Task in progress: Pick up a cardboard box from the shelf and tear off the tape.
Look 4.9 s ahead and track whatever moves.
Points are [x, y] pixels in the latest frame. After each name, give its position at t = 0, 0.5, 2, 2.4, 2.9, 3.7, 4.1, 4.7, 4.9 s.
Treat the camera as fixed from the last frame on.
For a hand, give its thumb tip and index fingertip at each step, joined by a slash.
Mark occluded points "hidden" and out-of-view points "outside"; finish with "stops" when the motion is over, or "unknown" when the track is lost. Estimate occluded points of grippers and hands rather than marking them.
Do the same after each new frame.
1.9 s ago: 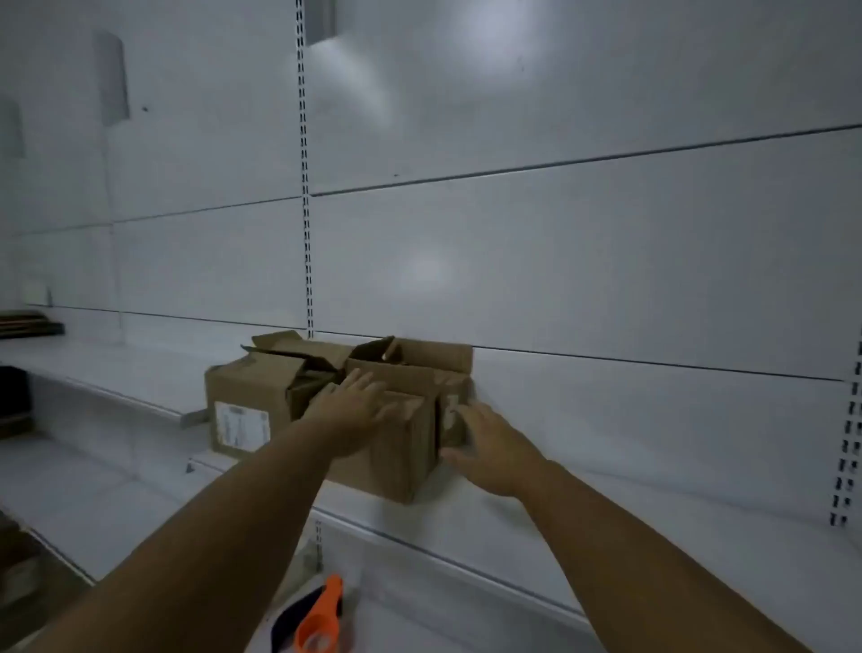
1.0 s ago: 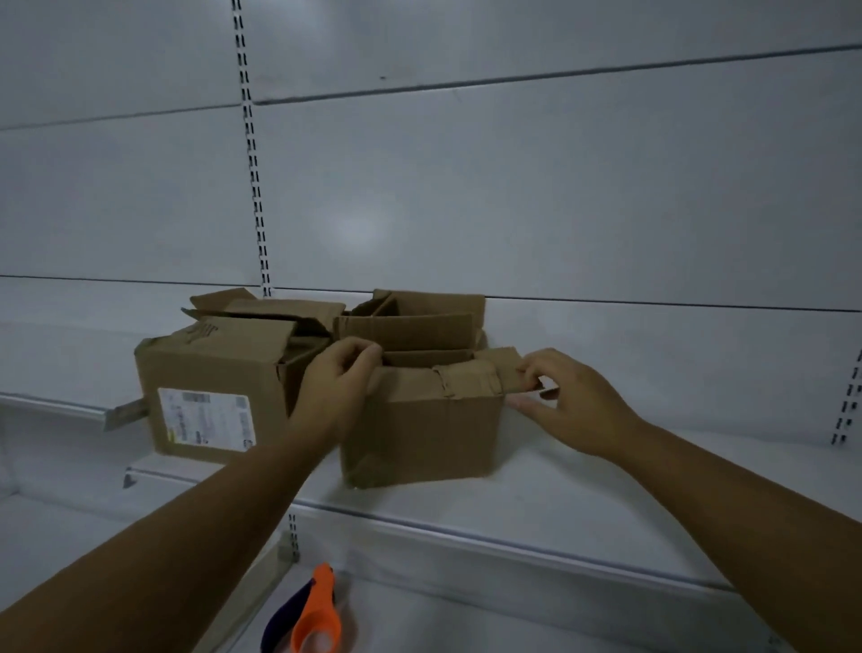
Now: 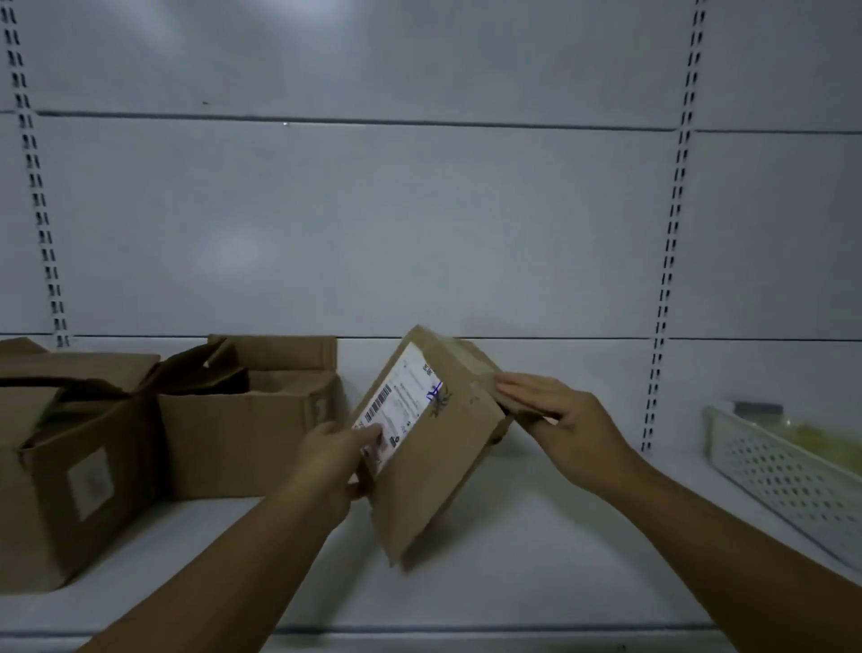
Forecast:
small cardboard box with a large shipping label: [428, 434] [453, 458] [535, 480] [528, 485] [531, 497] [521, 494] [527, 487] [521, 480] [521, 479]
strip of clear packing tape: hidden [427, 387] [504, 437] [502, 443] [478, 447] [500, 426] [507, 417] [500, 424] [497, 422]
left hand: [385, 421]/[366, 415] [363, 365]/[360, 372] [522, 482]/[489, 422] [504, 462]/[495, 435] [463, 418]/[480, 423] [453, 379]/[481, 416] [542, 493]/[527, 406] [523, 466]/[488, 377] [523, 471]/[495, 384]
right hand: [518, 417]/[495, 383] [545, 466]/[540, 464] [539, 457]/[517, 433] [528, 466]/[511, 440] [552, 448]/[539, 458] [539, 460]/[548, 450] [548, 461]/[550, 437] [493, 430]/[503, 432] [498, 423]/[506, 426]

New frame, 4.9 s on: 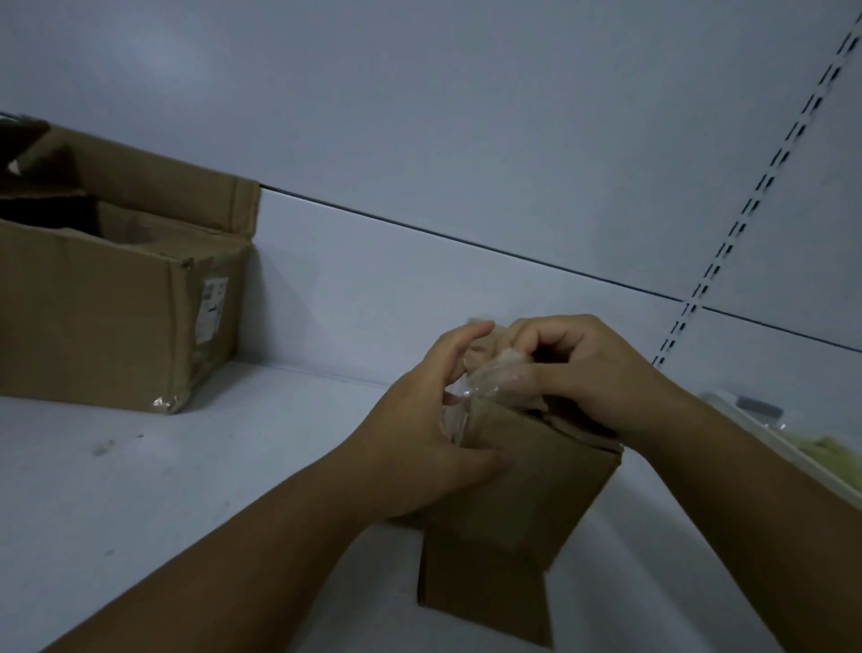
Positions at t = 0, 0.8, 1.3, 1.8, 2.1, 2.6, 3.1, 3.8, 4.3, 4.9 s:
small cardboard box with a large shipping label: [512, 471] [490, 478] [460, 476] [463, 475] [473, 468] [486, 464] [552, 429] [526, 447] [536, 448] [559, 458]
strip of clear packing tape: [493, 377] [487, 345] [452, 348] [456, 360] [467, 361] [472, 331] [579, 274] [678, 298] [657, 289] [634, 322]
left hand: [517, 458]/[505, 317] [487, 495]/[466, 417] [476, 417]/[457, 418] [452, 403]/[421, 429] [437, 360]/[426, 382] [430, 312]/[452, 333] [587, 479]/[587, 404] [503, 433]/[530, 357] [521, 435]/[526, 357] [577, 368]/[523, 361]
right hand: [495, 380]/[505, 385] [514, 363]/[512, 358] [456, 353]/[454, 338] [456, 352]/[455, 346] [455, 333]/[463, 357] [458, 348]/[451, 350] [580, 279]/[560, 282] [692, 270]/[676, 275] [677, 282]/[654, 287] [704, 392]/[642, 290]

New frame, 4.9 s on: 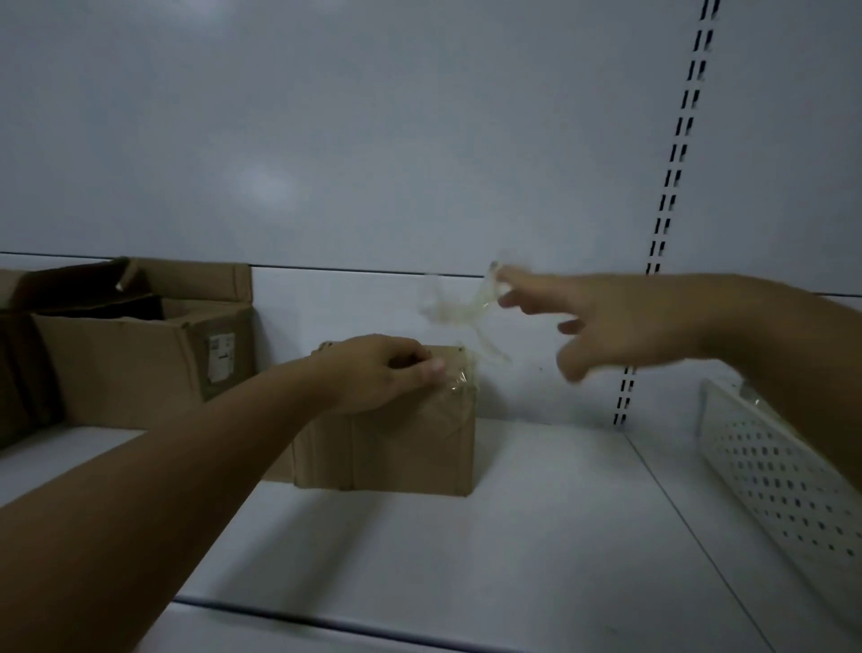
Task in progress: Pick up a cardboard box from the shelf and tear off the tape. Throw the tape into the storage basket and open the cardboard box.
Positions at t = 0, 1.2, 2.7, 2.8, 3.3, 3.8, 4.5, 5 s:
small cardboard box with a large shipping label: [387, 424] [365, 435] [493, 439] [477, 399] stops
strip of clear packing tape: [469, 310] [455, 338] [581, 371] [573, 355] [606, 320] outside [808, 412] [844, 440]
left hand: [447, 357]/[440, 362] [419, 363]/[441, 364] [540, 398]/[534, 353] [558, 372]/[549, 306] [598, 298]/[608, 298] [807, 283]/[803, 280] [768, 385]/[781, 387] outside/[854, 411]
right hand: [541, 360]/[480, 282] [453, 380]/[456, 381] [612, 336]/[593, 342] [616, 329]/[573, 328] [646, 283]/[588, 283] outside [849, 404]/[812, 407] [842, 424]/[837, 447]

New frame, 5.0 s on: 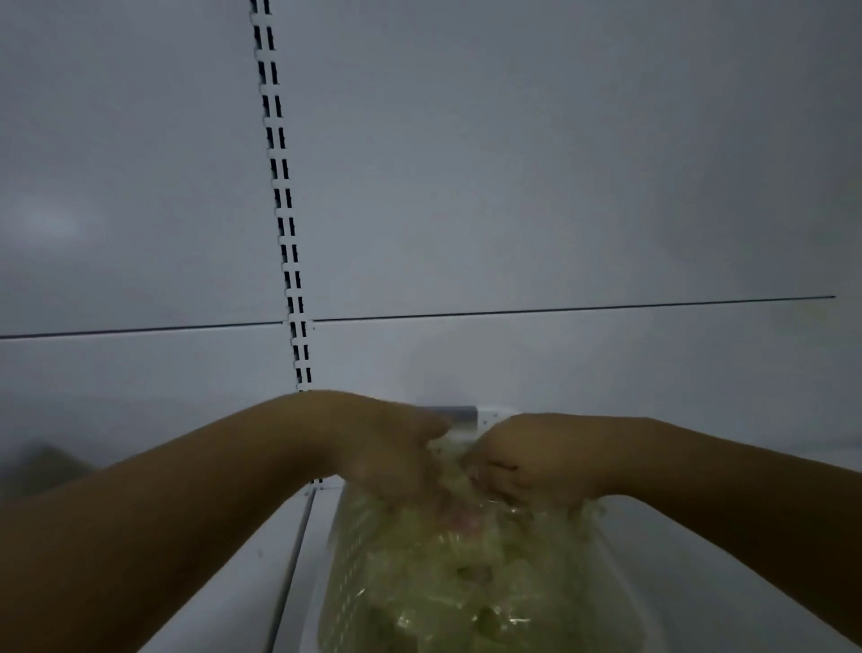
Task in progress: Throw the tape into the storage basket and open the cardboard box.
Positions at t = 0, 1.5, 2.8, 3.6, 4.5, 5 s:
small cardboard box with a large shipping label: [38, 474] [38, 474] [131, 466] [132, 535] [112, 553] [147, 560]
left hand: [482, 520]/[476, 446] [310, 544]/[342, 461] outside outside outside outside
right hand: [465, 464]/[480, 484] [436, 366]/[470, 410] outside outside outside outside

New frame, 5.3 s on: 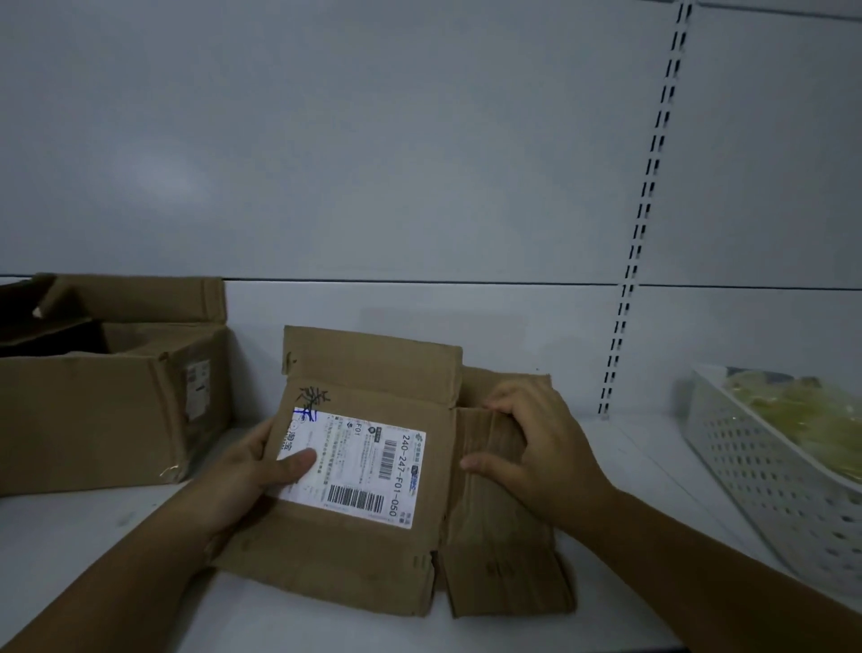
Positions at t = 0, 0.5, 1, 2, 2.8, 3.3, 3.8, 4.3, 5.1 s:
small cardboard box with a large shipping label: [397, 478] [404, 461] [396, 449] [415, 432] outside outside outside outside outside
left hand: [326, 458]/[326, 421] [299, 468]/[317, 442] [290, 474]/[324, 444] [308, 436]/[323, 409] outside outside outside outside outside
right hand: [450, 459]/[480, 406] [515, 378]/[510, 356] [518, 387]/[463, 335] [477, 353]/[475, 363] outside unknown

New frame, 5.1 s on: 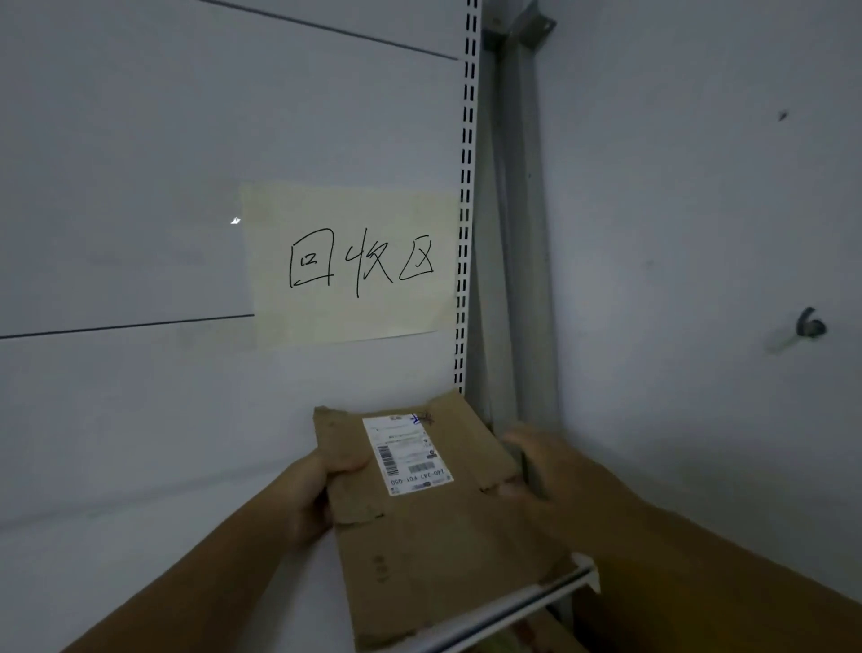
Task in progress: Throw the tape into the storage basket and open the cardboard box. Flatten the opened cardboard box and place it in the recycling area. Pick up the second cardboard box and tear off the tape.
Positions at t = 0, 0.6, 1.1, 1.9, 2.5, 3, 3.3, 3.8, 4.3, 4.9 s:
small cardboard box with a large shipping label: [438, 512] [453, 499] [456, 504] hidden hidden hidden hidden hidden hidden hidden
left hand: [374, 464]/[382, 447] [386, 466]/[346, 441] [315, 506]/[285, 452] unknown
right hand: [492, 480]/[494, 426] [443, 523]/[429, 478] [442, 500]/[426, 465] unknown

